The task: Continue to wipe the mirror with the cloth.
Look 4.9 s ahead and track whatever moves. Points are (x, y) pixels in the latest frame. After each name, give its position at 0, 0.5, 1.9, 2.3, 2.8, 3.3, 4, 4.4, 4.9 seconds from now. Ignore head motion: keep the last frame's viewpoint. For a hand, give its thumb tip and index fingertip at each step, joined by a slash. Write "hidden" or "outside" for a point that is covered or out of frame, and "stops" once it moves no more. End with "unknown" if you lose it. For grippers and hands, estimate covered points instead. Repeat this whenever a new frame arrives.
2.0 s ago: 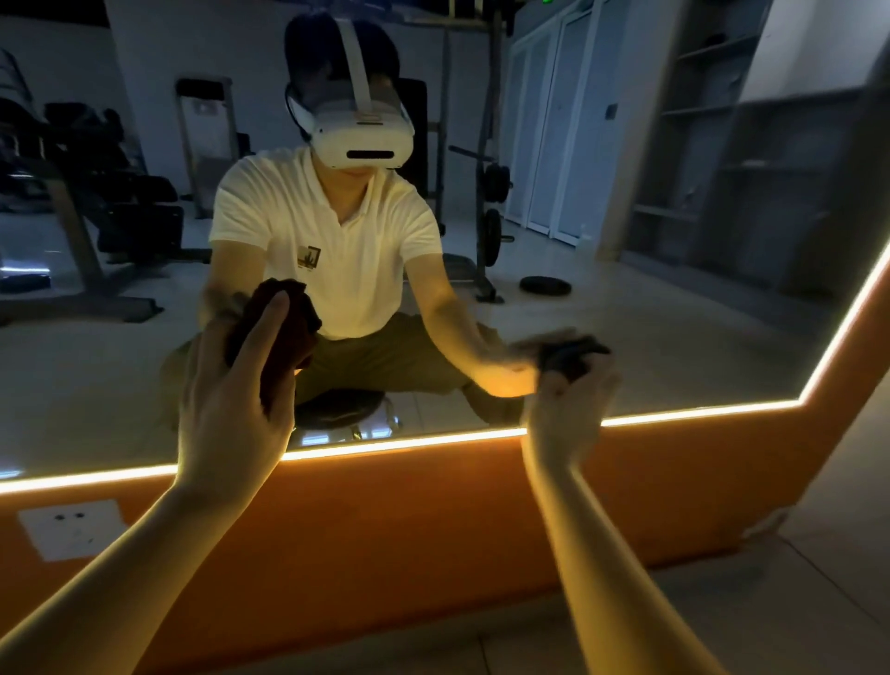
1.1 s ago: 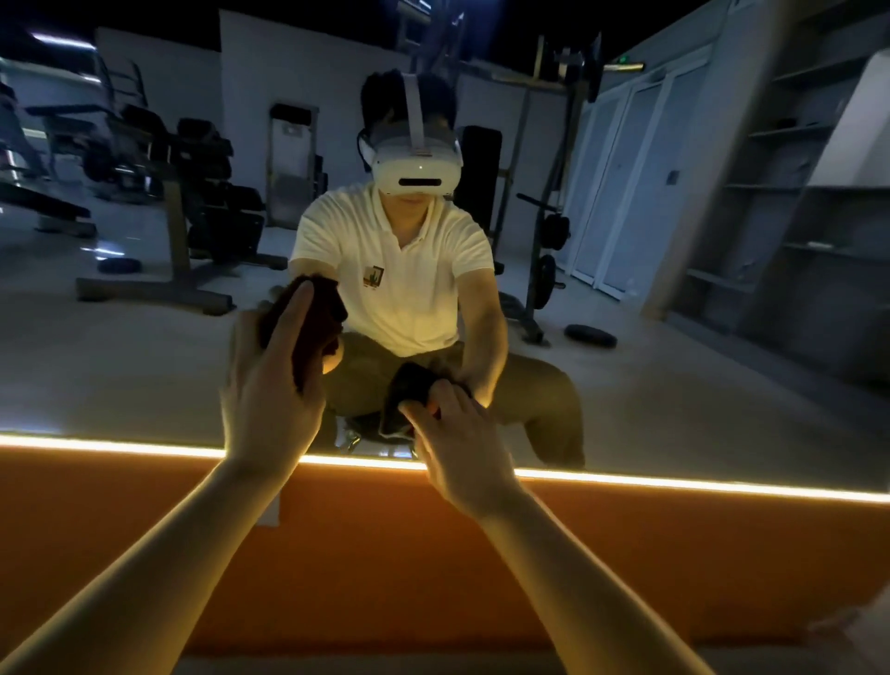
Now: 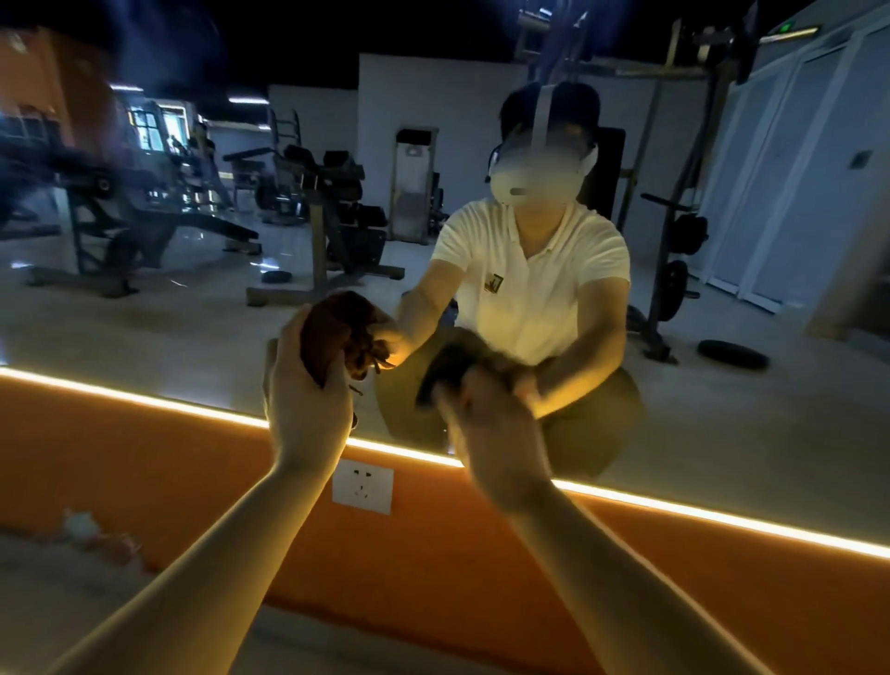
dark reddish-brown cloth: (334, 341) (313, 350) (205, 306) (205, 305) (214, 304) (218, 308) (257, 327) (246, 337) (84, 309)
dark blue-grey and green cloth: (449, 373) (444, 414) (441, 290) (322, 313) (505, 352) (454, 325) (476, 372) (402, 393) (331, 357)
left hand: (328, 360)/(312, 315) (313, 351)/(301, 318) (193, 338)/(177, 275) (194, 338)/(184, 278) (206, 342)/(193, 282) (216, 346)/(203, 284) (255, 359)/(269, 319) (238, 378)/(249, 331) (84, 333)/(70, 288)
right hand: (458, 413)/(450, 388) (446, 453)/(432, 433) (425, 300)/(453, 284) (310, 336)/(322, 314) (504, 362)/(523, 353) (455, 325)/(469, 317) (467, 383)/(493, 375) (390, 414)/(402, 393) (314, 341)/(345, 316)

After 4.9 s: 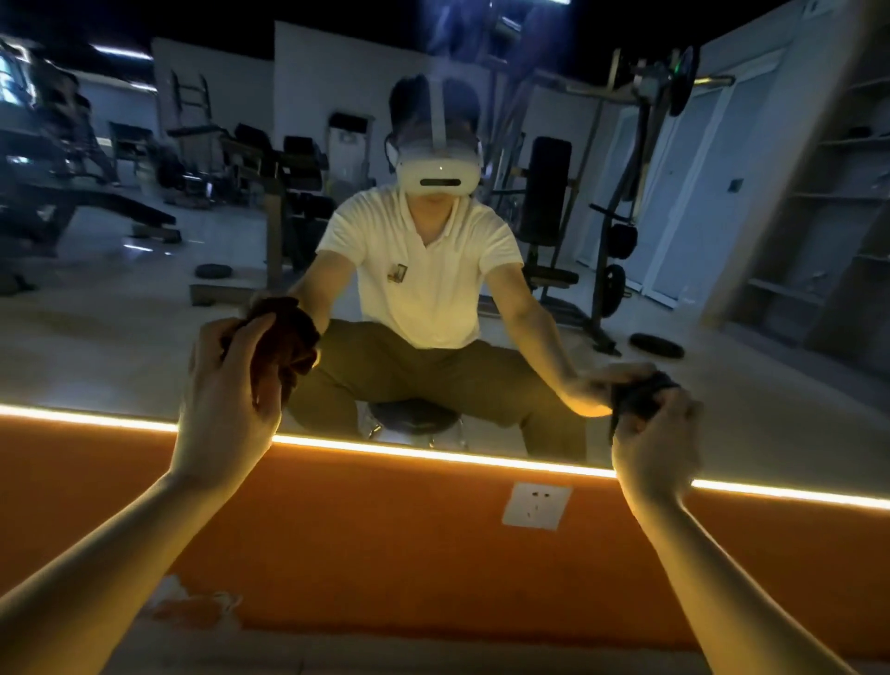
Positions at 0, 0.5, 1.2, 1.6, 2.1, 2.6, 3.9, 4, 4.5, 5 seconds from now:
dark reddish-brown cloth: (278, 348) (256, 355) (203, 373) (26, 364) (20, 332) (34, 322) (35, 318) (37, 317) outside outside
dark blue-grey and green cloth: (641, 399) (425, 360) (381, 272) (237, 394) (193, 380) (274, 307) (272, 311) (332, 314) (148, 329) (80, 351)
left hand: (275, 375)/(267, 325) (255, 375)/(242, 335) (197, 383)/(189, 348) (30, 371)/(7, 326) (11, 336)/outside (20, 331)/(6, 287) (26, 323)/(9, 286) (27, 323)/(7, 283) outside outside
right hand: (626, 385)/(637, 359) (425, 384)/(425, 368) (378, 311)/(381, 283) (237, 427)/(220, 409) (202, 413)/(190, 395) (283, 349)/(270, 314) (269, 344)/(272, 328) (335, 310)/(349, 300) (149, 343)/(153, 333) (83, 381)/(73, 359)

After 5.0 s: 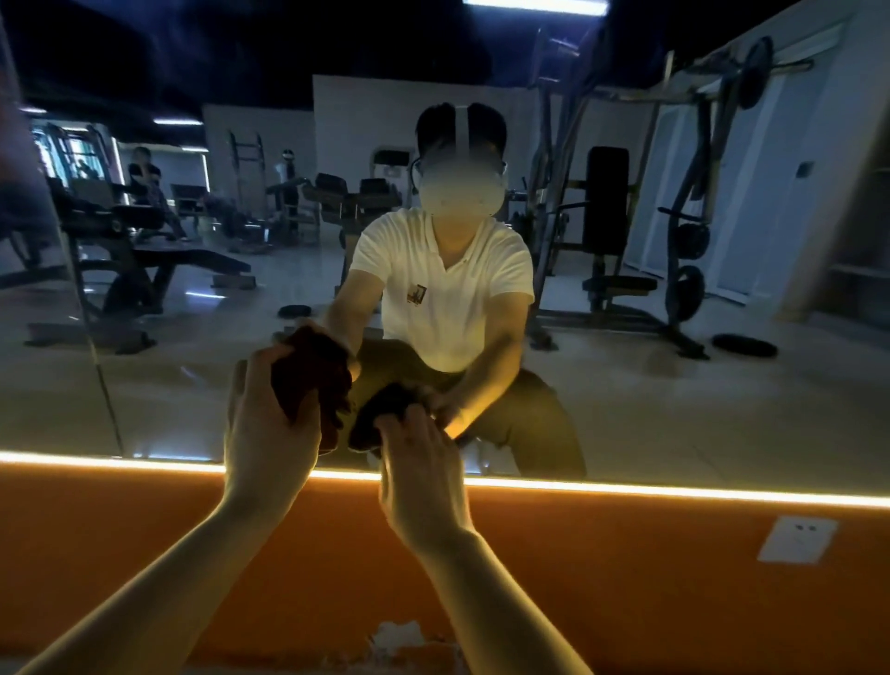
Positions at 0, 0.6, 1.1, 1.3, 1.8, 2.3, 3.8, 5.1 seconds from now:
dark reddish-brown cloth: (310, 379) (250, 367) (245, 373) (236, 373) (218, 380) (176, 387) (105, 412) (37, 366)
dark blue-grey and green cloth: (384, 416) (344, 379) (525, 353) (313, 351) (422, 363) (482, 400) (442, 376) (198, 357)
left hand: (307, 392)/(292, 357) (251, 380)/(239, 349) (249, 395)/(229, 348) (239, 395)/(218, 347) (221, 395)/(202, 356) (180, 401)/(161, 367) (110, 424)/(97, 394) (44, 387)/(21, 348)
right hand: (388, 444)/(383, 425) (347, 408)/(334, 369) (538, 361)/(563, 340) (304, 376)/(311, 345) (428, 375)/(451, 351) (481, 392)/(464, 398) (439, 396)/(459, 371) (191, 376)/(200, 358)

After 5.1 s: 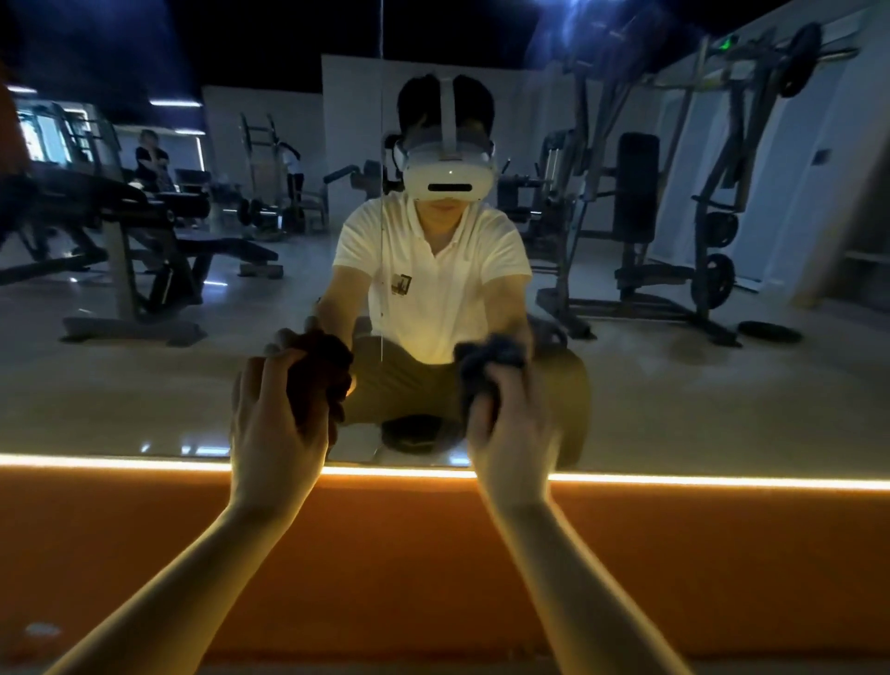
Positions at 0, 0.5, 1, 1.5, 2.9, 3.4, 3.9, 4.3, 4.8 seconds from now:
dark reddish-brown cloth: (316, 379) (316, 378) (317, 380) (316, 380) (315, 381) (319, 382) (319, 382) (276, 378) (204, 371)
dark blue-grey and green cloth: (488, 367) (519, 400) (483, 386) (503, 348) (461, 396) (524, 370) (591, 376) (380, 431) (452, 415)
left hand: (323, 400)/(302, 360) (323, 398)/(303, 358) (320, 400)/(303, 361) (319, 400)/(302, 361) (320, 403)/(304, 365) (323, 405)/(308, 368) (324, 405)/(310, 368) (278, 396)/(265, 362) (213, 394)/(192, 354)
right hand: (485, 387)/(487, 369) (523, 395)/(534, 397) (485, 387)/(503, 377) (506, 363)/(521, 338) (475, 398)/(475, 360) (547, 376)/(562, 360) (597, 390)/(612, 372) (370, 466)/(371, 445) (454, 438)/(466, 414)

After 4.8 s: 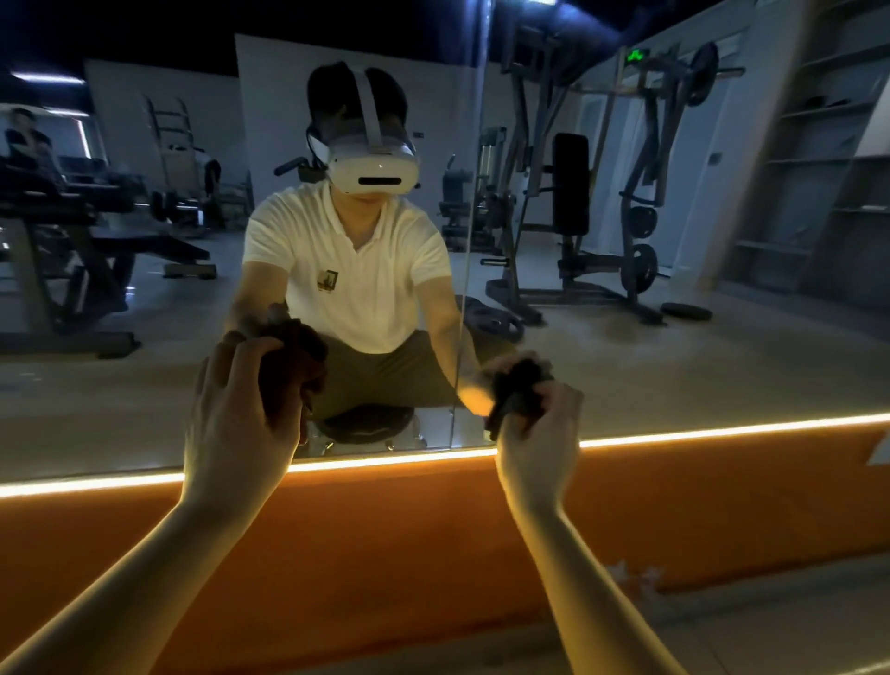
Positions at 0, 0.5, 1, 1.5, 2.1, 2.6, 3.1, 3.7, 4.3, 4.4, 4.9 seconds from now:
dark reddish-brown cloth: (286, 369) (206, 378) (189, 391) (159, 384) (136, 396) (145, 395) outside outside outside outside outside
dark blue-grey and green cloth: (517, 394) (430, 314) (323, 324) (341, 348) (390, 355) (391, 327) (363, 297) (8, 413) (58, 381) outside (159, 378)
left hand: (297, 391)/(274, 352) (218, 401)/(191, 358) (203, 419)/(176, 374) (169, 402)/(138, 364) (149, 413)/(115, 373) (157, 422)/(129, 375) outside outside outside outside outside
right hand: (521, 415)/(532, 392) (436, 336)/(439, 305) (329, 338)/(332, 303) (351, 349)/(360, 334) (408, 352)/(420, 336) (402, 339)/(413, 313) (353, 319)/(391, 290) (22, 450)/(5, 426) (74, 401)/(75, 380) (2, 439)/(8, 420) (166, 392)/(176, 362)

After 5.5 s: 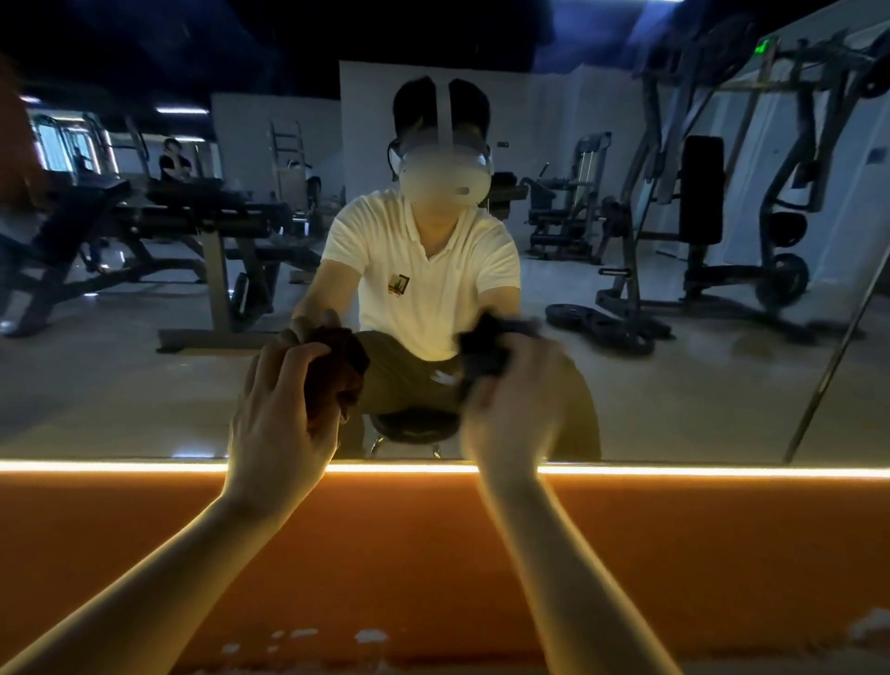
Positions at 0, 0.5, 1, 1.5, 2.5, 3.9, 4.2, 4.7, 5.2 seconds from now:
dark reddish-brown cloth: (332, 376) (333, 374) (333, 369) (334, 376) (335, 374) (309, 552) (312, 533) (295, 483) (419, 471)
dark blue-grey and green cloth: (489, 351) (499, 346) (440, 372) (398, 431) (616, 346) (431, 527) (435, 532) (403, 514) (480, 480)
left hand: (335, 407)/(321, 358) (336, 411)/(325, 360) (334, 400)/(324, 356) (333, 400)/(324, 358) (333, 408)/(324, 357) (416, 475)/(439, 448) (399, 457)/(387, 484) (389, 413)/(378, 428) (470, 522)/(456, 498)
right hand: (497, 370)/(507, 344) (503, 360)/(517, 336) (460, 379)/(467, 374) (416, 437)/(423, 422) (629, 372)/(626, 363) (410, 441)/(446, 467) (423, 450)/(478, 508) (412, 531)/(418, 510) (468, 457)/(449, 457)

